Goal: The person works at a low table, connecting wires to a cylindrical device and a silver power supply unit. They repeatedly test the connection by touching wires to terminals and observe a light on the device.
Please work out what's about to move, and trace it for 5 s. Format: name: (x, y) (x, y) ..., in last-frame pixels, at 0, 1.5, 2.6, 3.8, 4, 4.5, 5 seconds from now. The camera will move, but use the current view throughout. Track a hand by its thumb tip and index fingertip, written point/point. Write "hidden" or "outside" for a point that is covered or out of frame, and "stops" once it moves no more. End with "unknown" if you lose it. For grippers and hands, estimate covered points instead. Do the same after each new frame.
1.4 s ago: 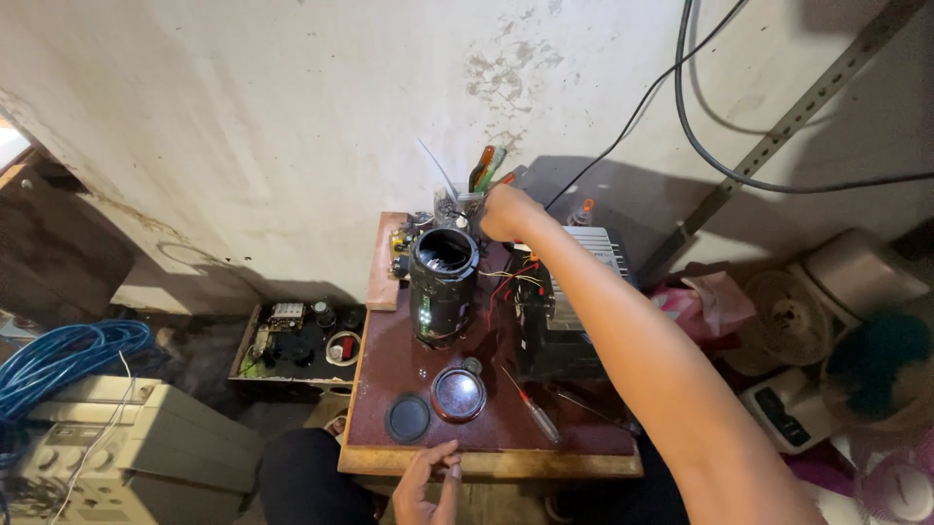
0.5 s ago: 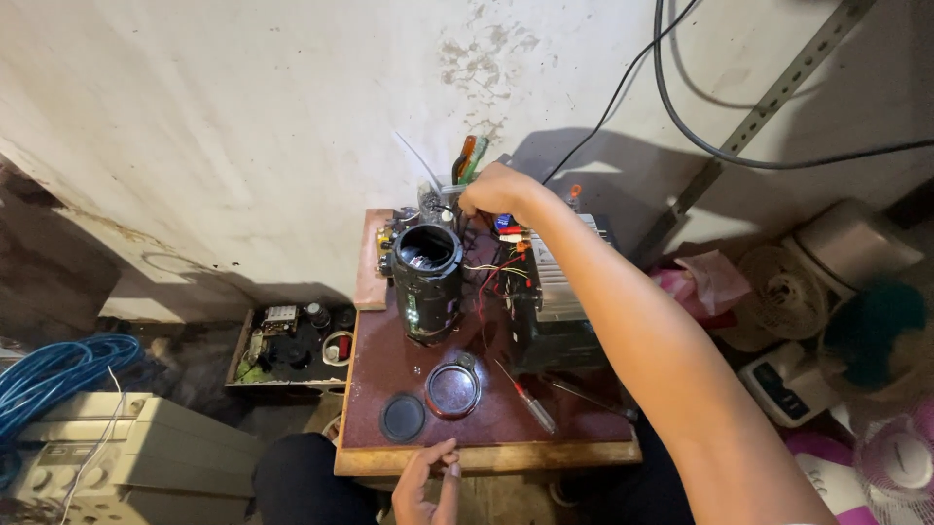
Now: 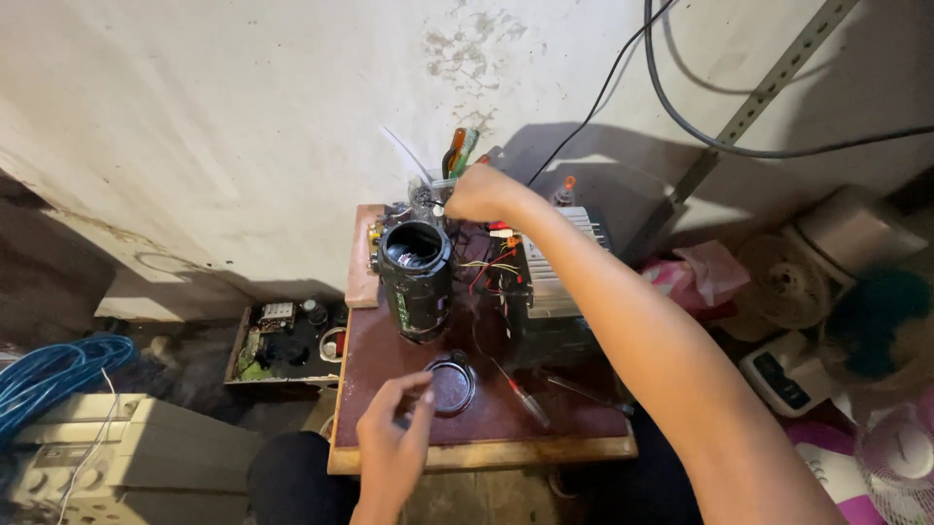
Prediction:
grey lever connector with orange tabs on black lead: hidden hidden hidden hidden hidden (448, 249) (522, 338)
left hand: (427, 396)/(431, 379) (490, 349)/(470, 310) (507, 332)/(470, 294) (506, 353)/(481, 316) (503, 354)/(474, 317) (460, 380)/(443, 336) (511, 338)/(515, 311)
right hand: (461, 210)/(477, 213) (470, 241)/(471, 233) (454, 225)/(454, 229) (444, 216)/(441, 205) (434, 199)/(437, 196) (471, 235)/(465, 231) (516, 309)/(500, 312)

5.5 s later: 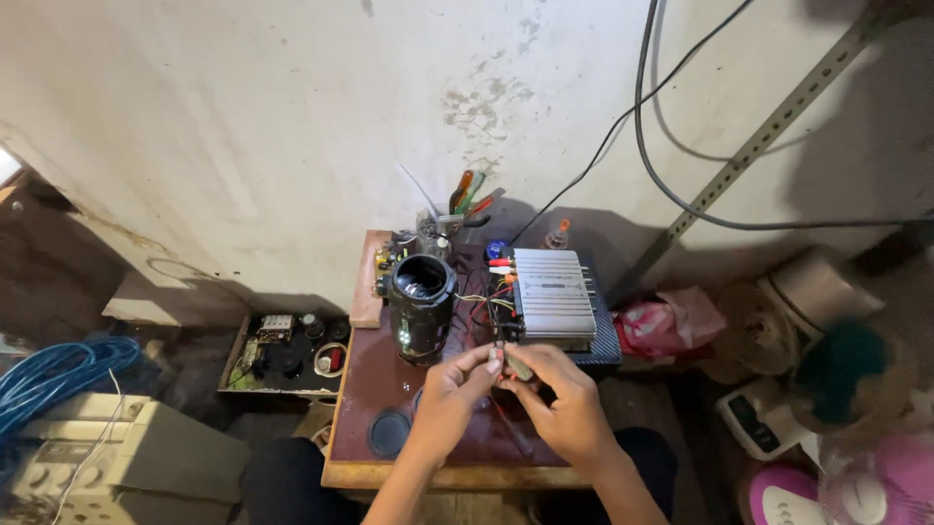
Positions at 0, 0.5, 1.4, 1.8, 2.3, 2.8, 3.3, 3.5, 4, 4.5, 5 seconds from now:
grey lever connector with orange tabs on black lead: (518, 367) (582, 318) (506, 354) (518, 354) (556, 324) (533, 338) (487, 333) (516, 328) (581, 286) (565, 306) (535, 325)
grey lever connector with orange tabs: (495, 359) (455, 343) hidden hidden (482, 347) (466, 335) (456, 342) (453, 345) (447, 350) stops
left hand: (497, 363)/(513, 349) (451, 336)/(473, 326) (509, 355)/(514, 341) (497, 355)/(516, 345) (472, 327)/(495, 311) (448, 309)/(473, 299) (467, 316)/(488, 294) (435, 321)/(458, 301) (441, 389)/(449, 383) (446, 412)/(443, 391) (451, 388)/(446, 379)
right hand: (512, 381)/(505, 347) (579, 324)/(579, 307) (503, 382)/(504, 365) (528, 363)/(521, 360) (583, 332)/(573, 335) (543, 338)/(541, 328) (484, 349)/(484, 335) (515, 337)/(510, 328) (583, 290)/(584, 283) (566, 309)/(566, 299) (542, 333)/(546, 326)

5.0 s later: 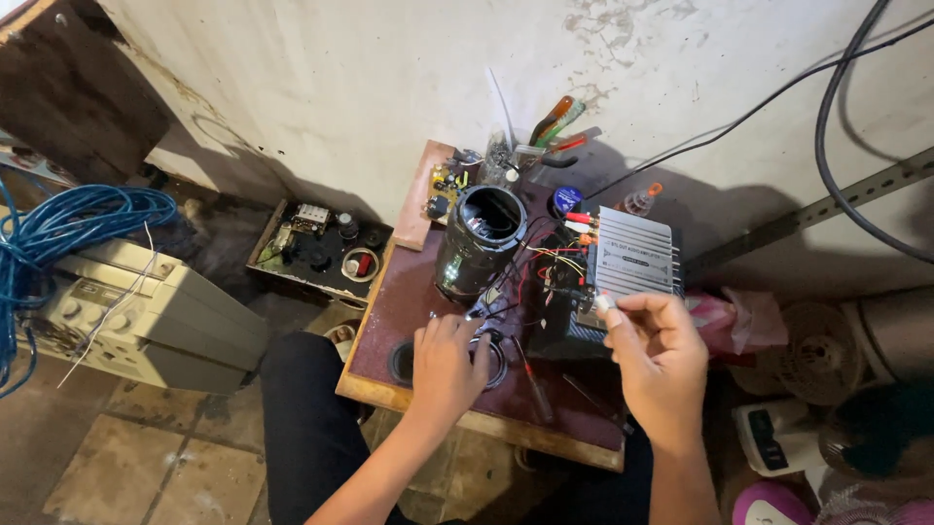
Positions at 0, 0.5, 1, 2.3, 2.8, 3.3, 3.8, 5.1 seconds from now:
grey lever connector with orange tabs on black lead: (603, 303) (606, 309) (601, 310) (647, 292) stops
thin red and black wires: hidden (514, 307) (513, 306) (516, 315) (506, 317) (496, 311) (496, 339) (530, 336)
left hand: (485, 339)/(481, 327) (515, 329)/(513, 324) (506, 325)/(497, 335) (511, 329)/(518, 320) (502, 314)/(494, 338) (486, 316)/(487, 330) (463, 343)/(485, 342) (522, 342)/(527, 340)
right hand: (613, 317)/(619, 310) (616, 326)/(622, 321) (609, 326)/(616, 318) (532, 337)/(532, 313) (513, 322)/(513, 311) (516, 300)/(516, 303) (514, 321)/(509, 316) (541, 345)/(535, 336)

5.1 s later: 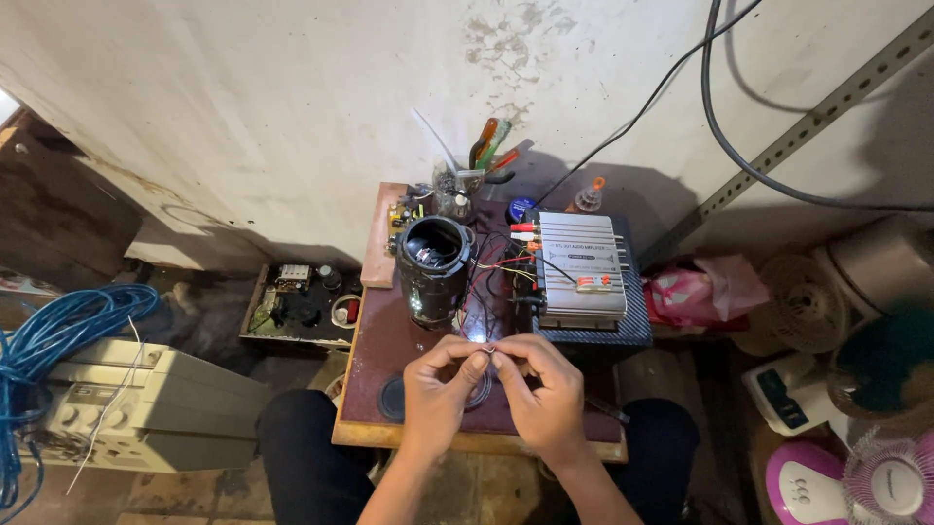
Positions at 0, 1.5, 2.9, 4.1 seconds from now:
right hand: (497, 355)/(491, 348) (516, 346)/(511, 347) stops

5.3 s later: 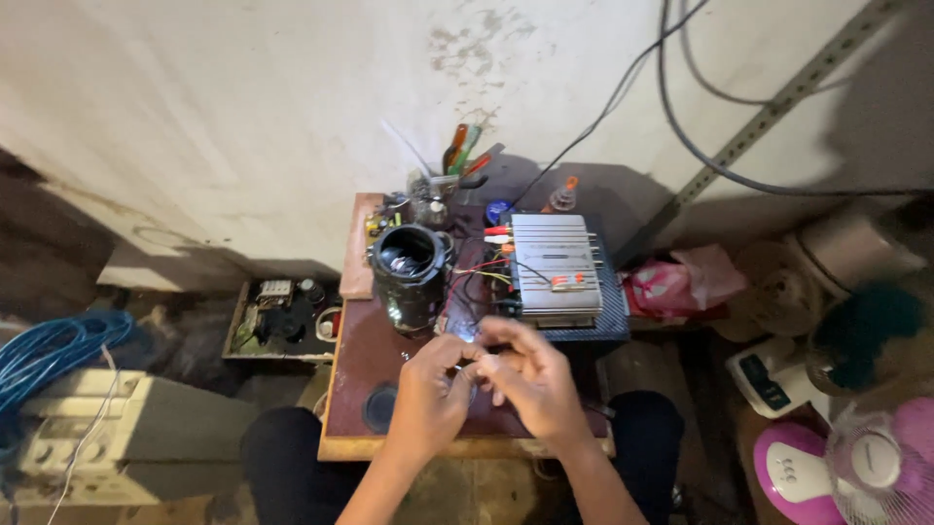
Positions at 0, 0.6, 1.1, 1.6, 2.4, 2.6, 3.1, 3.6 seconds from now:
grey lever connector with orange tabs on black lead: (568, 280) (568, 280) (570, 280) (547, 285) (445, 343) (448, 343) (445, 347) (442, 349)
thin red and black wires: (473, 360) (489, 357) (491, 355) (492, 352) (468, 350) (467, 350) (470, 365) (466, 363)
left hand: (472, 366)/(483, 367) (480, 361)/(488, 361) (568, 283)/(570, 268) (552, 289)/(558, 277) (437, 352)/(437, 325) (428, 352)/(440, 330) (446, 354)/(424, 342) (451, 353)/(446, 335)
right hand: (486, 360)/(485, 332) (489, 370)/(485, 358) (502, 358)/(501, 354) (501, 360)/(503, 358) (481, 351)/(474, 347) (482, 352)/(476, 348) (481, 368)/(478, 368) (480, 368)/(474, 368)

